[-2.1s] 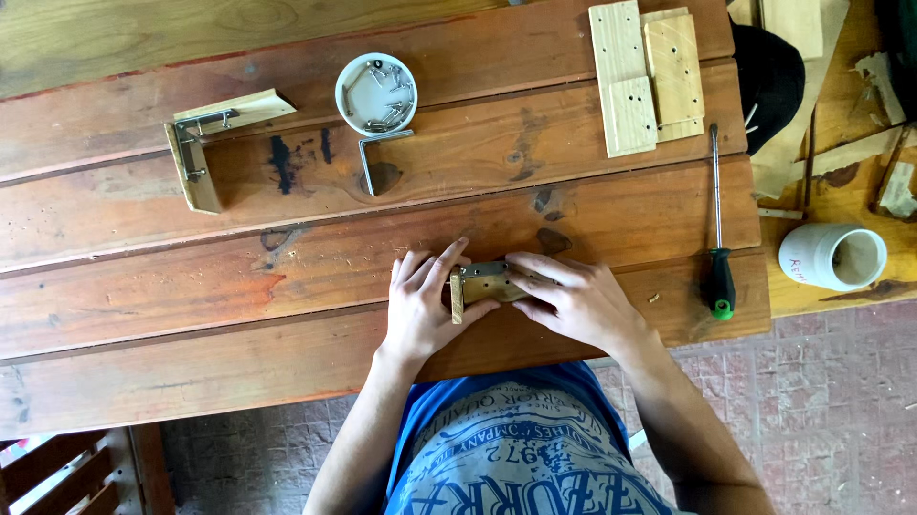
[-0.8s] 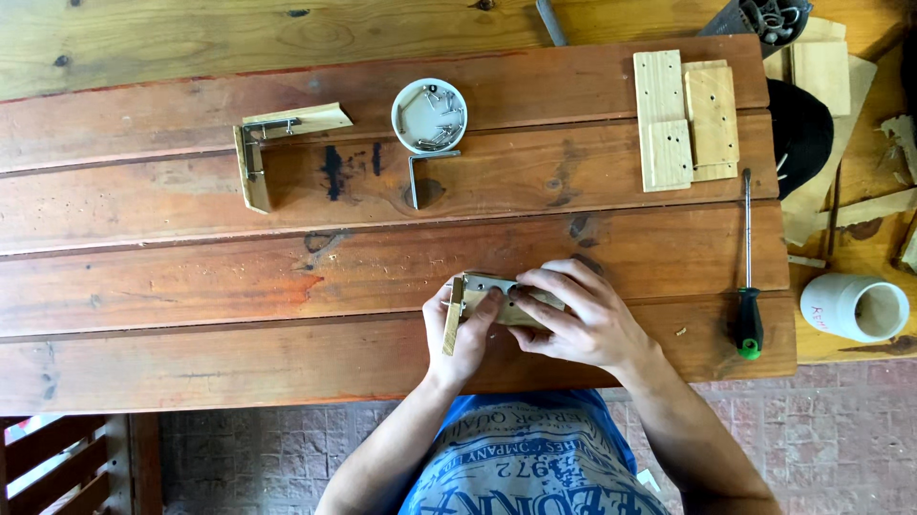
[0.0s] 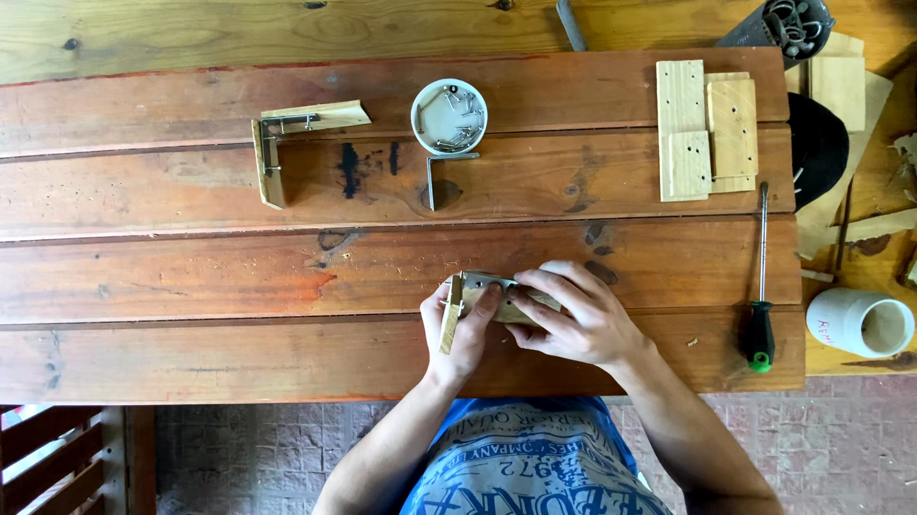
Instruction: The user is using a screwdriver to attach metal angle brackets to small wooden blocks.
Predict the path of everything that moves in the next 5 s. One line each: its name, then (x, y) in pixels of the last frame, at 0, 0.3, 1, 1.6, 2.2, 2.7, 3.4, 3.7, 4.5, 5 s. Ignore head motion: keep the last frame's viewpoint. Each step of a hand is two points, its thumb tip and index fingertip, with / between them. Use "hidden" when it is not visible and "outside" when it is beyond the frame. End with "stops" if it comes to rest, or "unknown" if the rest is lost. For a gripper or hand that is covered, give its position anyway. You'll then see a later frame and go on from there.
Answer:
wooden blocks with metal angle bracket: (476, 296) (471, 291) (417, 245) (422, 248) (419, 247) (457, 268) (496, 298) (495, 301) (567, 275) (619, 273)
screwdriver with black and green handle: (761, 289) (761, 289) (761, 289) (761, 289) (761, 289) (761, 289) (761, 289) (761, 289) (761, 289) (782, 288)
small metal screw: hidden hidden hidden hidden (465, 140) (487, 256) (536, 294) (529, 294) (591, 267) (640, 265)
left hand: (503, 283)/(498, 286) (495, 277)/(489, 282) (426, 237)/(417, 231) (427, 237)/(422, 236) (424, 238)/(421, 232) (477, 259)/(471, 253) (514, 283)/(506, 277) (516, 288)/(508, 276) (575, 266)/(561, 277) (627, 265)/(615, 270)
right hand: (513, 315)/(514, 301) (505, 307)/(505, 291) (487, 193)/(483, 174) (469, 130)/(473, 129) (475, 143)/(476, 143) (497, 257)/(492, 263) (544, 298)/(537, 307) (537, 297)/(531, 298) (727, 308)/(743, 301) (778, 321)/(795, 298)

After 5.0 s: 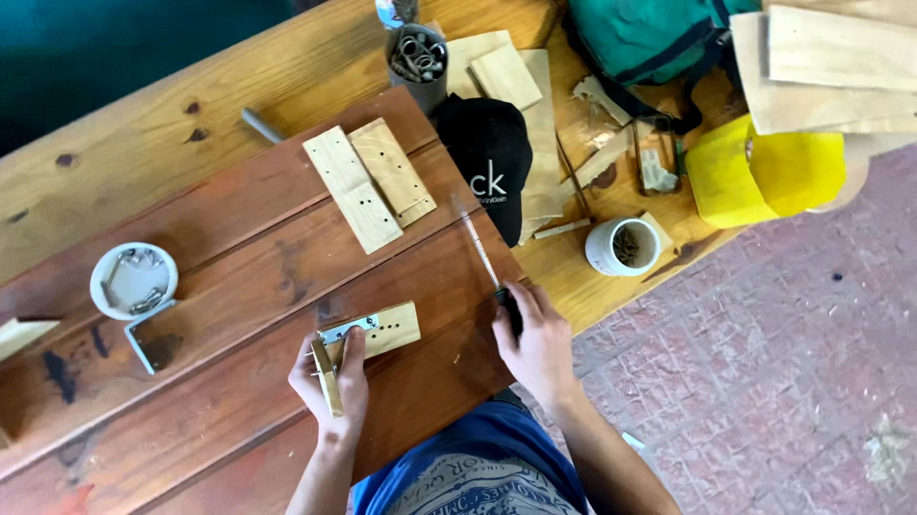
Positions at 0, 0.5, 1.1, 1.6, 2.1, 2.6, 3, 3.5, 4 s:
wooden blocks with metal angle bracket: (352, 340) (230, 389) (204, 402) (214, 405) (219, 409) (227, 403) (227, 407) (220, 416) (229, 408)
screwdriver with black and green handle: (494, 278) (347, 398) (314, 430) (330, 434) (337, 443) (343, 430) (340, 435) (341, 437) (350, 416)
small metal screw: (370, 322) (245, 363) (227, 376) (236, 382) (239, 384) (247, 378) (242, 380) (236, 389) (241, 383)
left hand: (356, 329)/(349, 338) (233, 371)/(207, 368) (209, 383)/(193, 376) (221, 390)/(205, 379) (222, 400)/(211, 383) (232, 394)/(217, 380) (229, 398)/(220, 383) (227, 401)/(214, 387) (233, 396)/(218, 383)
right hand: (501, 308)/(504, 283) (373, 413)/(361, 396) (347, 443)/(325, 433) (358, 452)/(343, 432) (361, 467)/(355, 432) (367, 445)/(364, 423) (364, 449)/(368, 426) (363, 455)/(358, 428) (382, 429)/(373, 411)

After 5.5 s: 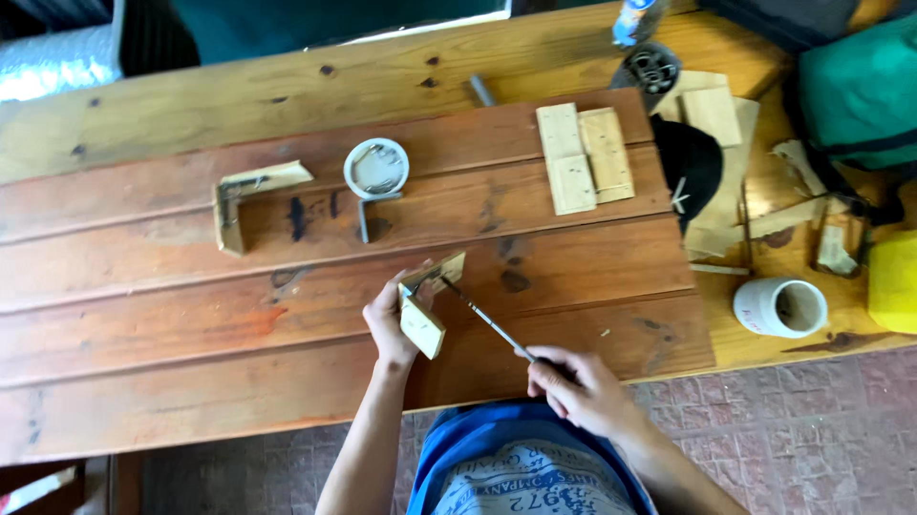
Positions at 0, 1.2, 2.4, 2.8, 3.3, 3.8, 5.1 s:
wooden blocks with metal angle bracket: (424, 293) (546, 289) (313, 259) (316, 254) (333, 270) (365, 290) (430, 288)
screwdriver with black and green handle: (514, 343) (660, 270) (659, 279) stops
small metal screw: (443, 278) (567, 275) (329, 244) (330, 241) (348, 256) hidden hidden
small metal screw: hidden hidden hidden hidden (350, 215) (358, 272) (440, 275)
left hand: (427, 283)/(418, 272) (558, 277)/(554, 272) (315, 247)/(312, 237) (318, 243)/(324, 240) (334, 260)/(333, 253) (385, 275)/(384, 263) (448, 282)/(451, 258)
right hand: (532, 372)/(517, 355) (647, 279)/(663, 262) (386, 178)/(382, 179) (391, 185)/(392, 182) (358, 212)/(351, 216) (375, 274)/(357, 274) (438, 275)/(447, 285)

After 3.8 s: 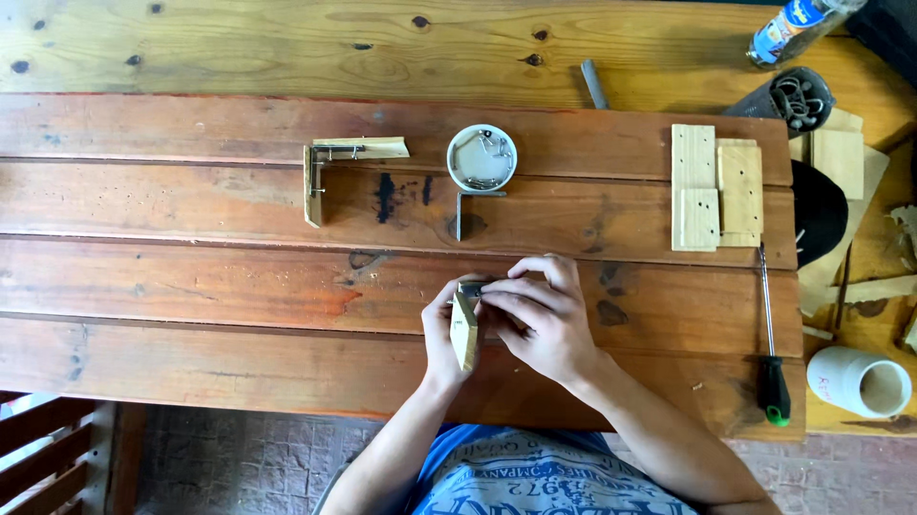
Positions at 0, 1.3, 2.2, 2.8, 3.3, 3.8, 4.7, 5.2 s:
wooden blocks with metal angle bracket: (467, 305) (549, 324) (579, 288) (539, 310) (514, 315) (518, 315) (530, 321) (566, 343)
screwdriver with black and green handle: (771, 346) (771, 346) (772, 344) (706, 370) (590, 407) (602, 414) (621, 419) (624, 312)
small metal screw: hidden hidden hidden hidden (537, 295) (545, 295) (558, 306) (601, 341)
small metal screw: (479, 295) (573, 318) hidden hidden (508, 311) (525, 313) (532, 315) (569, 334)
left hand: (492, 294)/(492, 278) (558, 313)/(572, 291) (583, 284)/(575, 267) (543, 304)/(524, 296) (521, 303)/(507, 293) (524, 307)/(517, 292) (541, 313)/(533, 299) (590, 334)/(582, 321)
right hand: (494, 298)/(481, 298) (569, 317)/(582, 332) (764, 375)/(796, 360) (731, 406)/(719, 387) (621, 439)/(600, 414) (618, 459)/(604, 410) (628, 464)/(615, 453) (610, 351)/(627, 353)

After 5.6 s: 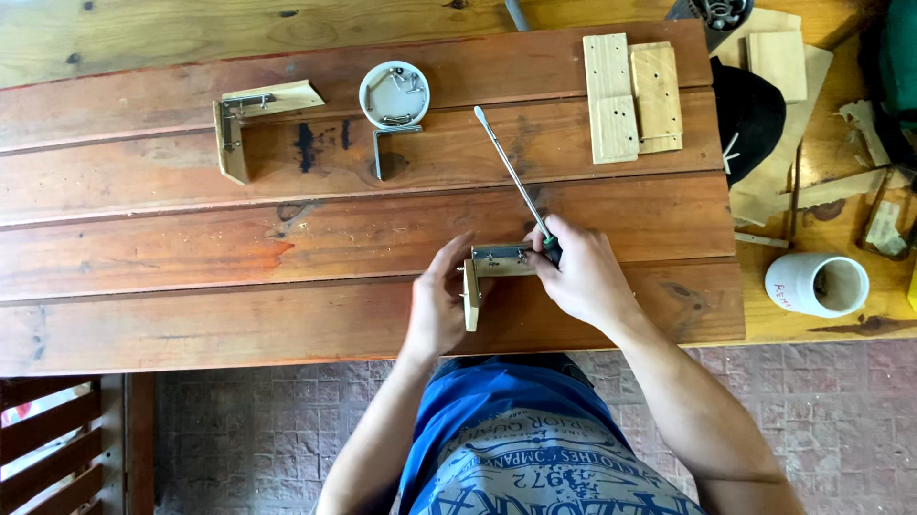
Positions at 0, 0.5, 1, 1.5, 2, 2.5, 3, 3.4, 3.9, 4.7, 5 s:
wooden blocks with metal angle bracket: (490, 265) (481, 245) (477, 234) (461, 222) stops
screwdriver with black and green handle: (537, 217) (510, 203) (501, 197) (556, 309) (533, 311) (525, 313) (521, 316) (523, 311) (542, 308) (531, 305) (527, 305)
small metal screw: (519, 257) (510, 233) (499, 221) (477, 206) stops
small metal screw: (490, 259) (484, 245) (476, 238) (459, 228) stops
left hand: (492, 280)/(473, 234) (469, 236)/(475, 221) (470, 235)/(466, 221) (445, 226)/(445, 213) stops
right hand: (529, 257)/(534, 249) (520, 228)/(526, 231) (512, 214)/(511, 220) (566, 343)/(563, 313) (546, 330)/(534, 310) (541, 331)/(522, 323) (535, 329)/(515, 324) (533, 327)/(514, 312) (545, 336)/(543, 312) (534, 333)/(537, 309) (537, 322)/(521, 313)

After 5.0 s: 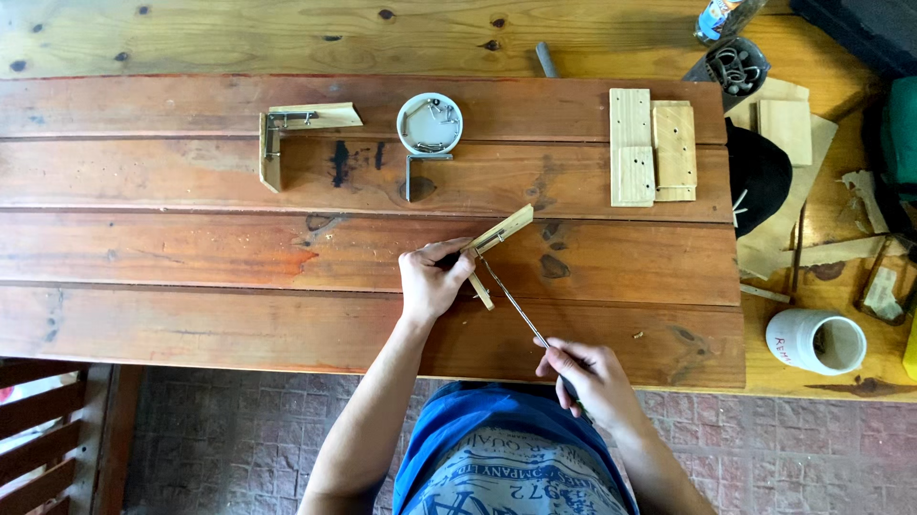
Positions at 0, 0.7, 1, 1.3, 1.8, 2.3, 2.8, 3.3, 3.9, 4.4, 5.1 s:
right hand: (549, 352)/(532, 343) (533, 357)/(522, 344) (530, 361)/(534, 345) (548, 353)/(542, 345) (553, 348)/(548, 335) (548, 352)/(552, 332) (551, 353)/(563, 340) (542, 354)/(546, 328) (554, 350)/(547, 327) (559, 334)/(535, 343) (556, 341)/(544, 333)

